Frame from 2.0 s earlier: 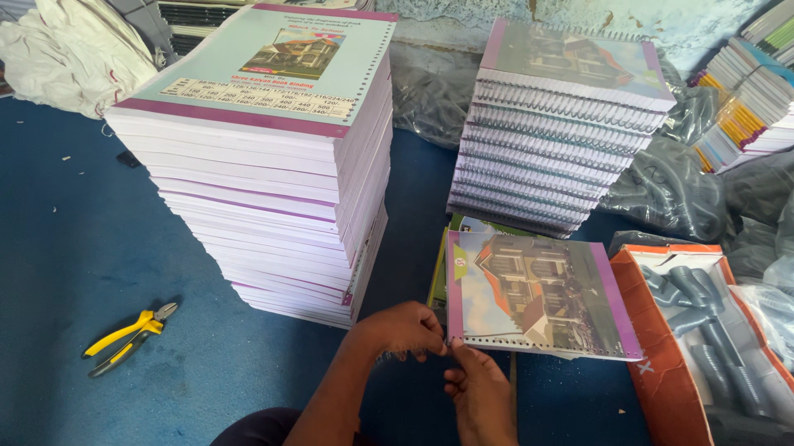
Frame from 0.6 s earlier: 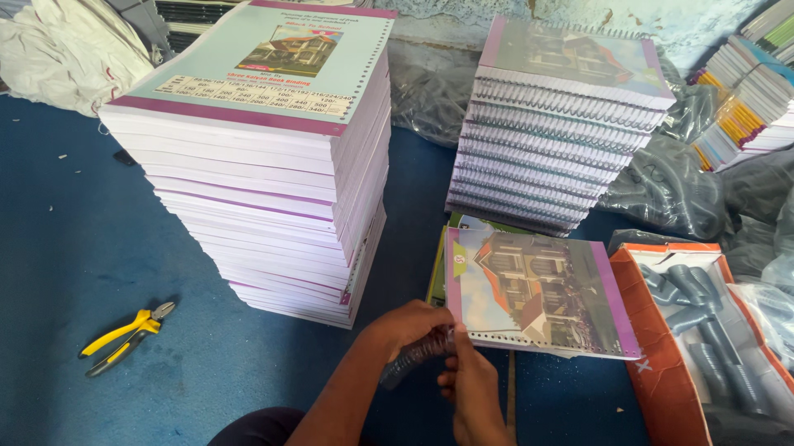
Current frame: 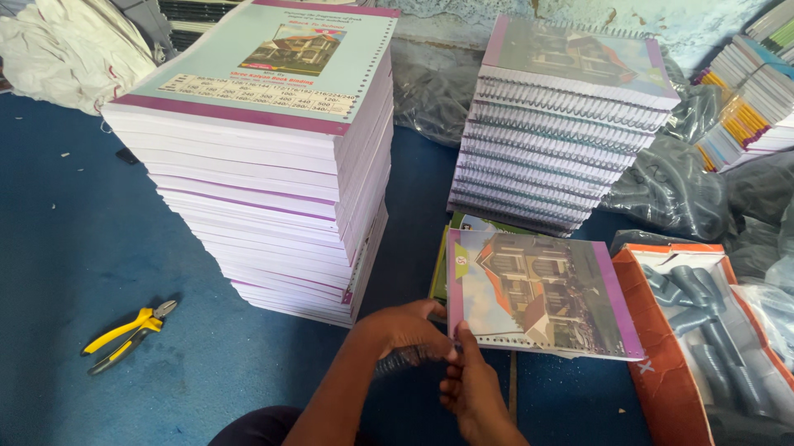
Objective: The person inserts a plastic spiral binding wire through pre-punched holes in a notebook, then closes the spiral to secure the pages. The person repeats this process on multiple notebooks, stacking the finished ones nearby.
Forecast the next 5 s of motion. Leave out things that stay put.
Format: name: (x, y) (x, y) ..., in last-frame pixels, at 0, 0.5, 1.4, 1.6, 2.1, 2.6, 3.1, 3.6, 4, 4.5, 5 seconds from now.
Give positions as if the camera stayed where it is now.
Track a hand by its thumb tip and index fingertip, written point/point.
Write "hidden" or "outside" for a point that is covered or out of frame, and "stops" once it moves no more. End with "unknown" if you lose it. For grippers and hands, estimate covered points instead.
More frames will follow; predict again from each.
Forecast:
left hand: (450, 353)/(447, 323) (446, 335)/(435, 319) (442, 349)/(433, 317) (441, 349)/(433, 317) (439, 354)/(437, 315) (449, 328)/(439, 331) (446, 328)/(440, 333) (439, 336)/(435, 327) (439, 332)/(435, 327) (445, 351)/(434, 316) (442, 326)/(439, 334)
right hand: (466, 326)/(448, 361) (457, 344)/(458, 346) (465, 349)/(459, 352) (470, 350)/(462, 351) (469, 333)/(455, 347) (462, 344)/(459, 340) (459, 342)/(458, 338) (474, 345)/(464, 349) (475, 350)/(467, 354) (476, 338)/(470, 351) (468, 342)/(459, 336)

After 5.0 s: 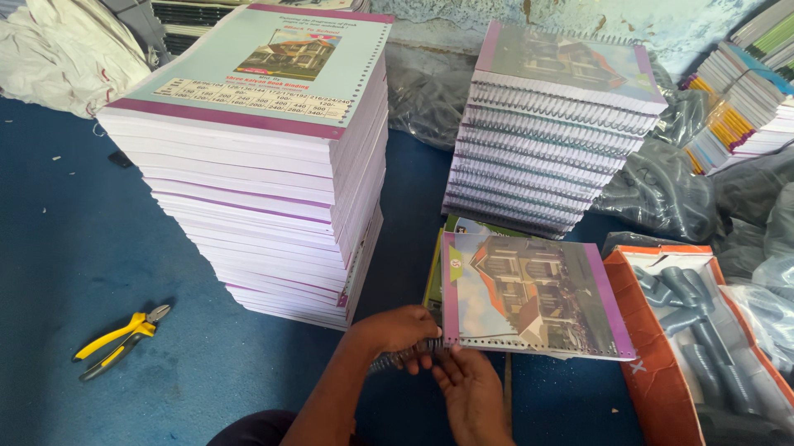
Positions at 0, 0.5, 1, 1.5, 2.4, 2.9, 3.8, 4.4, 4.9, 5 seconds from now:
left hand: (437, 327)/(434, 335) (440, 335)/(435, 329) (438, 342)/(434, 326) (438, 346)/(429, 324) (441, 335)/(434, 332) (445, 334)/(437, 336) (447, 353)/(441, 321) (446, 359)/(440, 317) (438, 364)/(431, 321) (438, 365)/(432, 324)
right hand: (463, 343)/(454, 338) (461, 347)/(456, 344) (474, 342)/(461, 348) (476, 356)/(472, 359) (477, 339)/(460, 345) (473, 342)/(462, 339) (460, 340)/(455, 357) (461, 343)/(455, 359) (479, 344)/(475, 360) (473, 343)/(475, 361)

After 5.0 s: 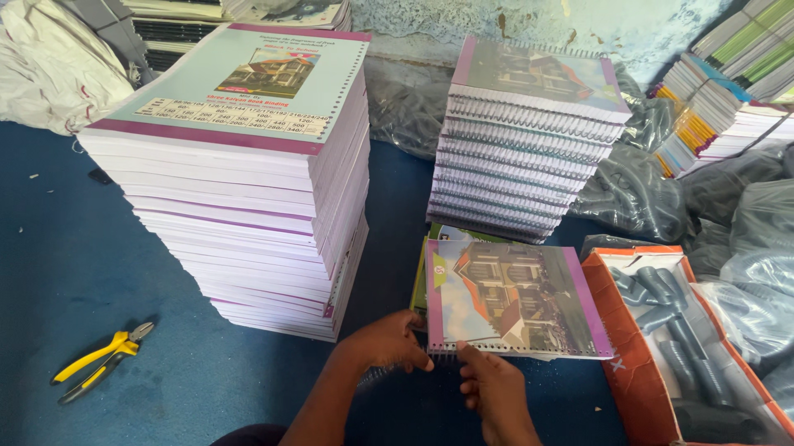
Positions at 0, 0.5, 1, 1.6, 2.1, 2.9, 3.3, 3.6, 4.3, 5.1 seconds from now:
left hand: (428, 370)/(422, 329) (431, 369)/(424, 333) (433, 370)/(424, 331) (435, 371)/(426, 329) (443, 362)/(434, 333) (437, 327)/(434, 331) (439, 324)/(434, 330) (439, 324)/(434, 329) (441, 324)/(436, 330) (450, 334)/(436, 335)
right hand: (463, 347)/(466, 365) (486, 357)/(480, 363) (479, 354)/(473, 360) (471, 357)/(469, 364) (477, 352)/(462, 356) (470, 346)/(450, 357) (473, 342)/(449, 358) (469, 342)/(445, 356) (468, 340)/(448, 359) (487, 340)/(462, 349)

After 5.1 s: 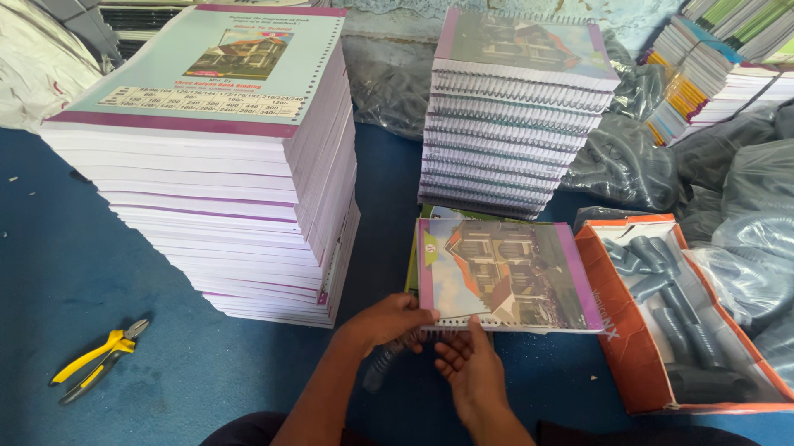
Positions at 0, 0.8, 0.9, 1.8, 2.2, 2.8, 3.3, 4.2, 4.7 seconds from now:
clear plastic spiral coil: (403, 342) (403, 341) (403, 341) (407, 339) (408, 339) (411, 342) (411, 339) (407, 336) (388, 334)
left hand: (437, 314)/(425, 316) (435, 312)/(424, 320) (435, 310)/(424, 319) (434, 305)/(432, 309) (435, 305)/(433, 309) (435, 306)/(433, 309) (435, 301)/(434, 307) (435, 294)/(434, 303) (423, 288)/(421, 295)
right hand: (476, 317)/(451, 328) (474, 320)/(453, 331) (465, 324)/(451, 333) (461, 333)/(450, 332) (459, 330)/(452, 332) (457, 328)/(450, 332) (456, 326)/(444, 330) (468, 326)/(460, 331) (601, 318)/(571, 315)

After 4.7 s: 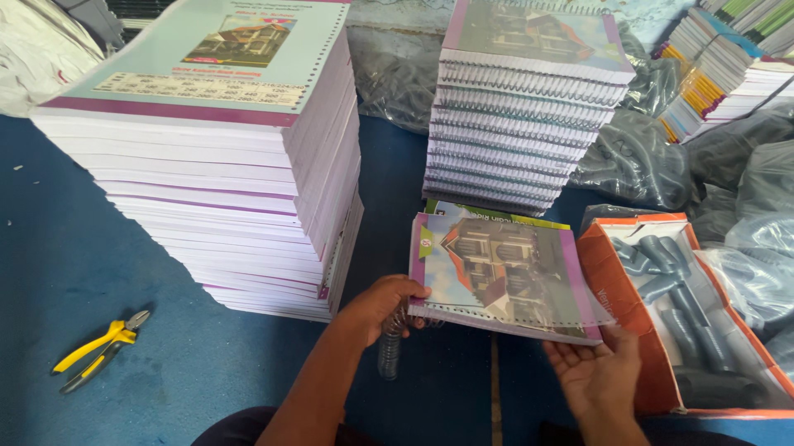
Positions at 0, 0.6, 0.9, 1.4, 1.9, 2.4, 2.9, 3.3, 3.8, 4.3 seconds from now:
purple-edged notebook with house cover: (506, 273) (503, 272) (497, 257) (513, 221) (501, 234) (502, 236) (506, 235) (505, 265) (500, 271) (494, 272)
clear plastic spiral coil: (392, 334) (386, 326) (396, 303) (380, 294) (363, 284) (363, 284) (386, 317) (404, 341) (415, 340) (400, 340)
left hand: (428, 288)/(426, 295) (420, 277)/(421, 285) (414, 270)/(419, 261) (411, 251)/(410, 230) (410, 248)/(402, 218) (423, 248)/(411, 226) (426, 236)/(421, 229) (442, 261)/(439, 260) (442, 272)/(418, 269) (424, 274)/(394, 271)
right hand: (611, 323)/(579, 319) (580, 285)/(571, 304) (561, 285)/(555, 283) (554, 267)/(558, 251) (560, 262)/(562, 240) (545, 276)/(553, 259) (555, 264)/(563, 244) (563, 271)/(563, 258) (554, 276)/(560, 263) (553, 277)/(572, 245)

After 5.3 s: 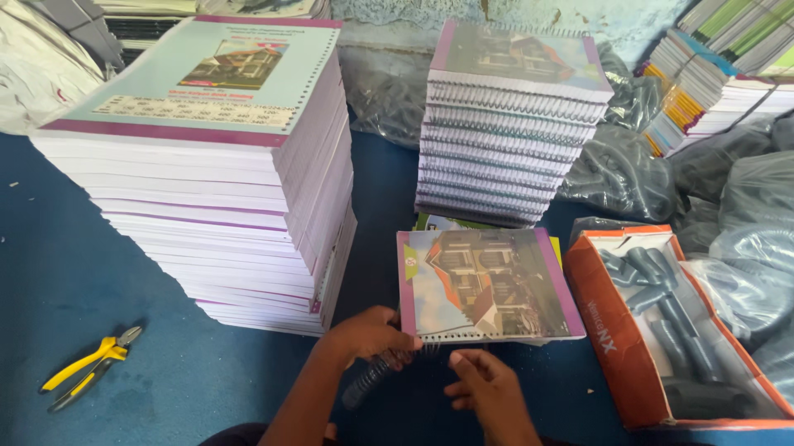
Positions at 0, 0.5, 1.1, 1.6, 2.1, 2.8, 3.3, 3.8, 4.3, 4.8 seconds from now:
clear plastic spiral coil: (382, 365) (393, 352) (394, 354) (397, 354) (397, 355) (381, 353) (378, 354) (376, 354) (382, 348) (384, 348)
left hand: (419, 344)/(408, 335) (420, 313)/(417, 317) (417, 313)/(421, 320) (422, 309)/(427, 314) (422, 309)/(424, 315) (416, 335)/(401, 321) (409, 353)/(401, 312) (412, 346)/(401, 316) (402, 327)/(400, 327) (403, 327)/(403, 326)
right hand: (455, 356)/(451, 356) (446, 342)/(432, 347) (439, 346)/(424, 350) (442, 338)/(427, 348) (441, 342)/(429, 349) (441, 330)/(427, 351) (439, 331)/(437, 340) (430, 334)/(429, 342) (449, 346)/(441, 349) (452, 343)/(445, 348)

